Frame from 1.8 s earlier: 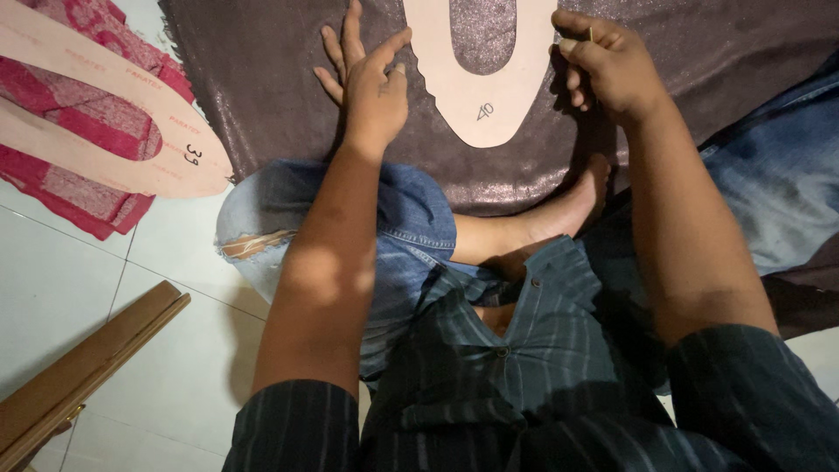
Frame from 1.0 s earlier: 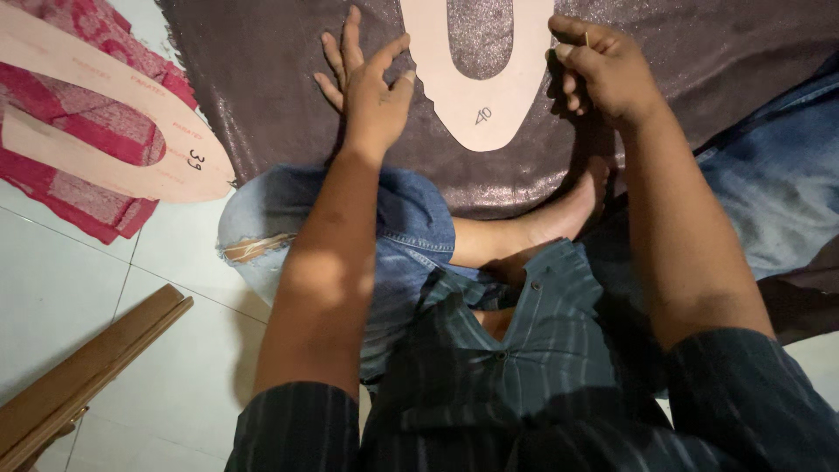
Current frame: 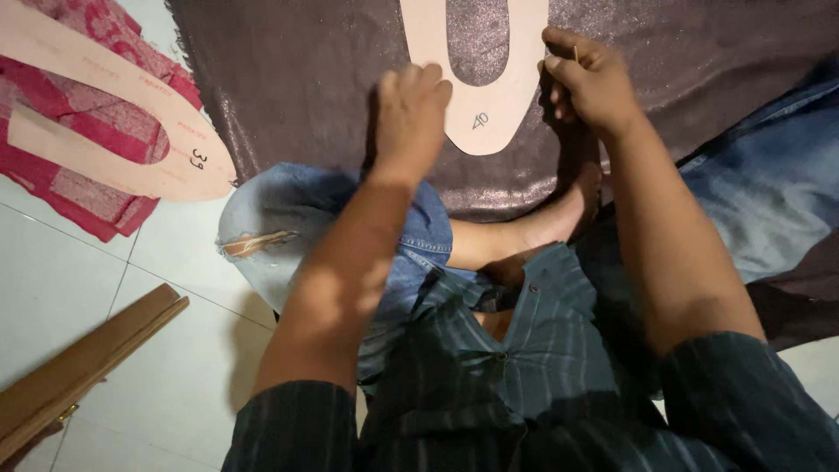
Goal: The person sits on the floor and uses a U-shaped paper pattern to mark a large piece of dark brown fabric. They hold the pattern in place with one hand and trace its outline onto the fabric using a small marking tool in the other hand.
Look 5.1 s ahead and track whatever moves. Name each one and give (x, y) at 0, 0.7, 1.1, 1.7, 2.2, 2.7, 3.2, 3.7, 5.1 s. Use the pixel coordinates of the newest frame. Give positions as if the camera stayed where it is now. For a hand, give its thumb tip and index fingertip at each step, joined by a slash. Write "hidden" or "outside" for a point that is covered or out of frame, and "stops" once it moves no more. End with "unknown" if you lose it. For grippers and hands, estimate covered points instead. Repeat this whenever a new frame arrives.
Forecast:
U-shaped paper pattern marked 40: (478, 98) (377, 69) stops
left hand: (440, 104)/(446, 95) (510, 162)/(500, 141) (521, 162)/(514, 156) (520, 165)/(505, 153) (520, 172)/(512, 144) (520, 167)/(514, 145) (520, 146)/(510, 116) (514, 168)/(506, 147) (519, 167)/(512, 114)
right hand: (552, 65)/(548, 37) (465, 110)/(470, 94) (469, 134)/(472, 125) (464, 116)/(459, 109) (455, 96)/(452, 96) (459, 93)/(453, 88) (461, 111)/(459, 106) (450, 78)/(451, 75) (444, 56)/(448, 57)

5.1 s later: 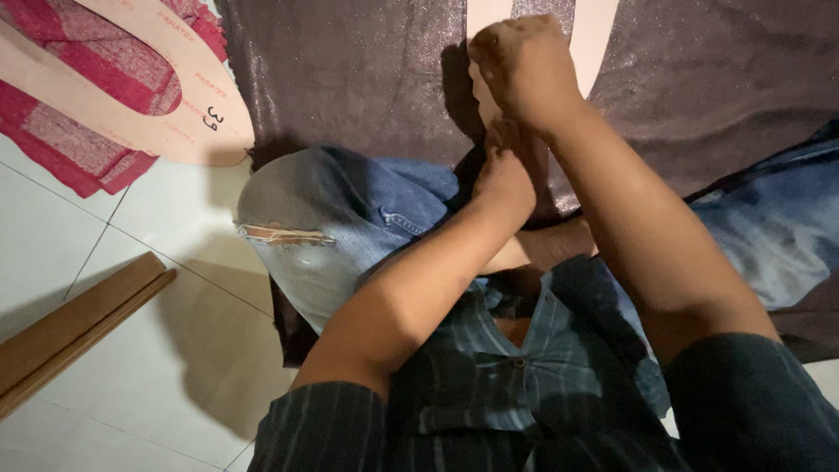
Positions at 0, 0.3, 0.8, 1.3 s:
left hand: (527, 171)/(529, 117) (526, 177)/(524, 136) (534, 164)/(522, 120) (532, 152)/(531, 118)
right hand: (480, 46)/(483, 48) (485, 21)/(486, 19) (491, 104)/(486, 99) (502, 108)/(496, 95)

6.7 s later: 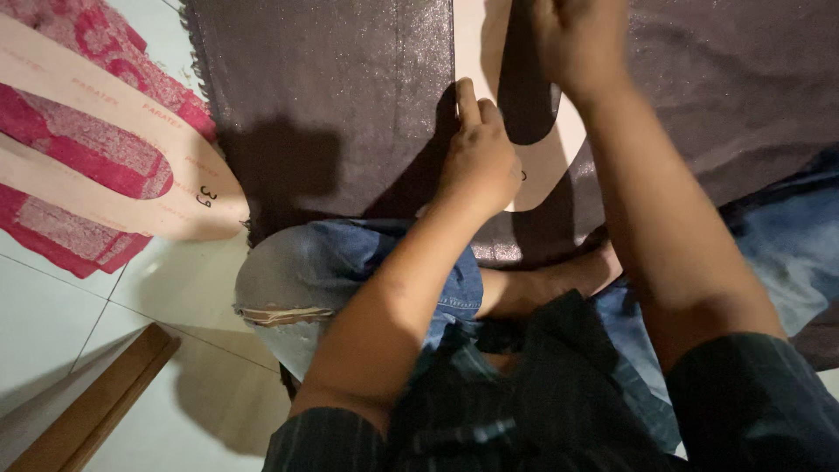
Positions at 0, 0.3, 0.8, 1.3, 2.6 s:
small thin marking tool: hidden (498, 122) (514, 124) (513, 108) hidden
left hand: (504, 159)/(485, 114) (482, 134)/(486, 109) (476, 152)/(466, 82) (470, 159)/(441, 51) (465, 160)/(439, 61)

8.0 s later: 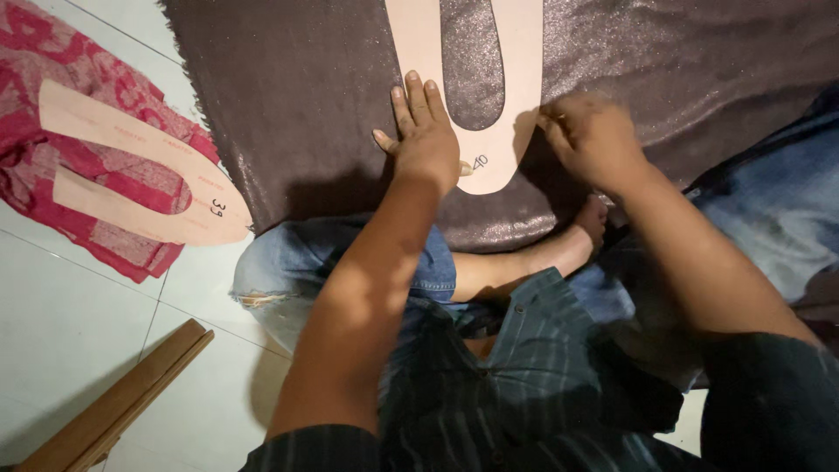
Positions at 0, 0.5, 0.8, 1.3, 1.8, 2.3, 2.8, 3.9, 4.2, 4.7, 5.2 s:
small thin marking tool: hidden hidden (522, 145) (508, 173) (502, 182) (478, 183) hidden hidden hidden hidden (490, 129)
left hand: (470, 171)/(424, 83) (468, 170)/(423, 79) (468, 167)/(422, 78) (468, 165)/(420, 73) (467, 163)/(420, 71) (464, 162)/(421, 70) (460, 159)/(422, 68) (453, 153)/(427, 69) (455, 154)/(428, 70) (453, 151)/(425, 67) (472, 150)/(470, 143)
right hand: (546, 123)/(547, 111) (561, 13)/(556, 8) (530, 155)/(531, 147) (517, 184)/(514, 173) (513, 195)/(507, 179) (492, 195)/(484, 183) (474, 197)/(468, 185) (477, 199)/(470, 186) (523, 157)/(529, 145) (527, 148)/(531, 137) (504, 143)/(504, 132)

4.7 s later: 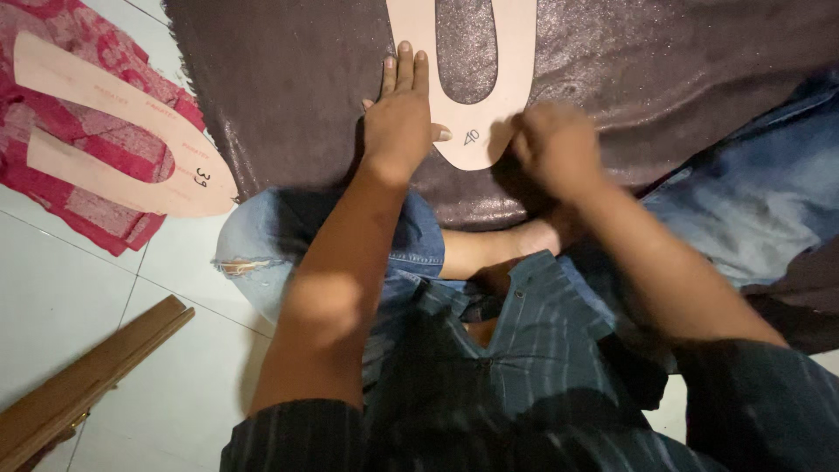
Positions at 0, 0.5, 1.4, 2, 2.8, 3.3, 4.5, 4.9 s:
U-shaped paper pattern marked 40: (469, 115) (469, 115) (469, 115) (469, 115) (469, 115) (476, 133) (751, 138) (708, 169)
small thin marking tool: hidden (483, 111) hidden hidden hidden hidden hidden (621, 92)
left hand: (445, 137)/(419, 50) (464, 137)/(463, 130) (501, 183)/(496, 142) (500, 187)/(497, 142) (508, 190)/(511, 153) (423, 105)/(419, 94) (531, 129)/(532, 130) (506, 145)/(490, 138)
right hand: (519, 135)/(523, 124) (496, 126)/(496, 115) (447, 124)/(444, 110) (431, 84)/(433, 83) (466, 132)/(468, 121) (522, 120)/(512, 104) (641, 43)/(644, 23) (590, 108)/(603, 71)

